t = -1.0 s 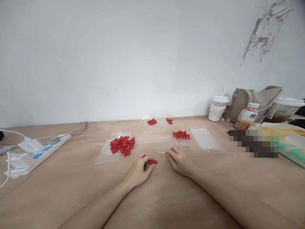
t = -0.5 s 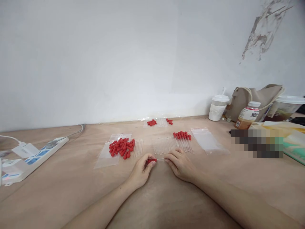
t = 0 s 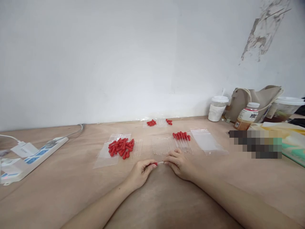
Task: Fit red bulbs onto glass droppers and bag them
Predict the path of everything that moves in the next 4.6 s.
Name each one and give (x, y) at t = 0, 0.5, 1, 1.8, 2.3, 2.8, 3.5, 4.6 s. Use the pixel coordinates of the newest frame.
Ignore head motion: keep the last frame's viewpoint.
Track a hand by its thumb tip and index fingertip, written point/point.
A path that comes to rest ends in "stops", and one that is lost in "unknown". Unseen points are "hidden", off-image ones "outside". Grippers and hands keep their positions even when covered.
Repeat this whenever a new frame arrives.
red rubber bulb: (154, 164) (154, 168) (153, 165) (191, 136) stops
glass dropper tube: (161, 163) (161, 167) (159, 164) (195, 143) (194, 143) (195, 143) hidden (197, 144)
left hand: (156, 165)/(159, 167) (157, 168)/(159, 171) (156, 166)/(159, 166) (152, 163)/(153, 161) (152, 163)/(153, 162) (152, 163)/(153, 162) (152, 163)/(153, 162) (140, 154)/(139, 154)
right hand: (167, 162)/(163, 163) (166, 164)/(167, 168) (162, 163)/(163, 166) (193, 140)/(194, 142) (188, 139)/(190, 140) (190, 141)/(189, 141) (189, 142)/(190, 147) (188, 143)/(192, 149)

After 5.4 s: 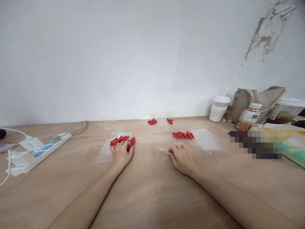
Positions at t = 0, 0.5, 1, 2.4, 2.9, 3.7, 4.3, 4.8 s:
red rubber bulb: (129, 148) (149, 157) (151, 157) (153, 165) (154, 165) (187, 133) (217, 145) (195, 136)
glass dropper tube: (164, 151) (164, 148) (160, 156) (160, 164) (160, 164) (192, 140) hidden hidden
left hand: (132, 146)/(130, 147) (146, 160)/(151, 150) (153, 159)/(156, 159) (156, 166)/(157, 167) (156, 166)/(157, 166) (152, 162)/(155, 155) (152, 162)/(154, 160) (153, 161)/(154, 161)
right hand: (170, 153)/(170, 154) (171, 152)/(166, 149) (168, 156)/(165, 158) (164, 163)/(167, 170) (162, 163)/(164, 169) (188, 139)/(193, 142) (185, 140)/(186, 141) (190, 140)/(194, 140)

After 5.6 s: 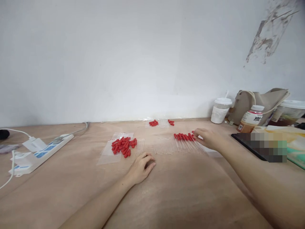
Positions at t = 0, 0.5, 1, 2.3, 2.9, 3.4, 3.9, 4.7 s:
red rubber bulb: hidden hidden hidden (131, 144) (145, 152) (150, 158) (151, 158) (155, 167)
glass dropper tube: hidden hidden hidden (166, 149) (166, 150) (161, 155) (160, 158) (161, 165)
left hand: (154, 163)/(156, 163) (154, 163)/(156, 163) (154, 163)/(156, 163) (133, 145)/(136, 144) (144, 150)/(144, 149) (153, 160)/(151, 156) (154, 160)/(155, 161) (157, 168)/(159, 169)
right hand: (195, 137)/(196, 139) (191, 138)/(189, 138) (186, 142)/(186, 143) (173, 152)/(169, 151) (173, 152)/(169, 152) (167, 157)/(163, 157) (165, 160)/(163, 162) (164, 165)/(165, 169)

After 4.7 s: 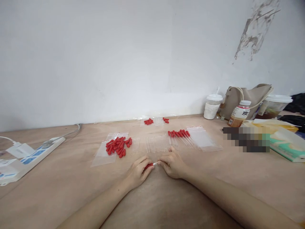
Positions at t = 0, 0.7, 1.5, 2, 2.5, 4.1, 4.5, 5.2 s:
red rubber bulb: (150, 165) (179, 128) (180, 131) (179, 133) hidden hidden hidden hidden
glass dropper tube: (156, 163) (185, 133) (183, 138) hidden hidden hidden hidden hidden
glass dropper tube: hidden hidden hidden hidden hidden (160, 151) (159, 152) (157, 157)
left hand: (153, 166)/(154, 167) (146, 161)/(148, 157) stops
right hand: (159, 162)/(160, 167) (183, 134)/(183, 137) (176, 139)/(179, 142) (180, 137)/(180, 139) (174, 136)/(178, 140) (168, 151)/(164, 152) (166, 152)/(162, 154) (164, 157)/(160, 160)

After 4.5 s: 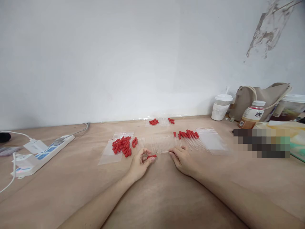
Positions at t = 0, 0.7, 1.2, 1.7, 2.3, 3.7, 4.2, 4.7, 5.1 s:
red rubber bulb: (152, 156) (154, 158) (155, 161) (155, 166) (173, 134) (179, 134) stops
glass dropper tube: (165, 152) (163, 157) (163, 161) (163, 164) (180, 142) (182, 141) stops
left hand: (155, 157)/(153, 154) (156, 159)/(159, 159) (157, 162)/(159, 164) (160, 167)/(161, 168) (153, 162)/(154, 152) (155, 162)/(156, 160) (154, 162)/(156, 160) (133, 153)/(128, 152) (136, 150)/(134, 151)
right hand: (172, 153)/(168, 154) (170, 158)/(166, 160) (169, 160)/(167, 163) (168, 163)/(168, 168) (182, 143)/(183, 147) (178, 136)/(182, 142) (180, 141)/(182, 146) (179, 144)/(175, 144) (179, 149)/(175, 149)

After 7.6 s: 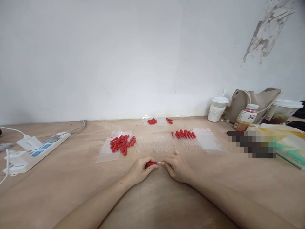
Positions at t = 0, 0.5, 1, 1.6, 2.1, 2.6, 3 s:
red rubber bulb: (152, 164) (173, 133) (185, 132) (185, 133) (185, 133) hidden hidden
glass dropper tube: (160, 163) (179, 141) (188, 138) (188, 140) hidden hidden hidden
left hand: (157, 165)/(157, 166) (151, 161)/(152, 158) stops
right hand: (164, 163)/(163, 166) (182, 143)/(180, 145) (186, 139)/(187, 144) (185, 141)/(188, 143) (185, 141)/(188, 146) (174, 135)/(178, 139) (177, 137)/(178, 142)

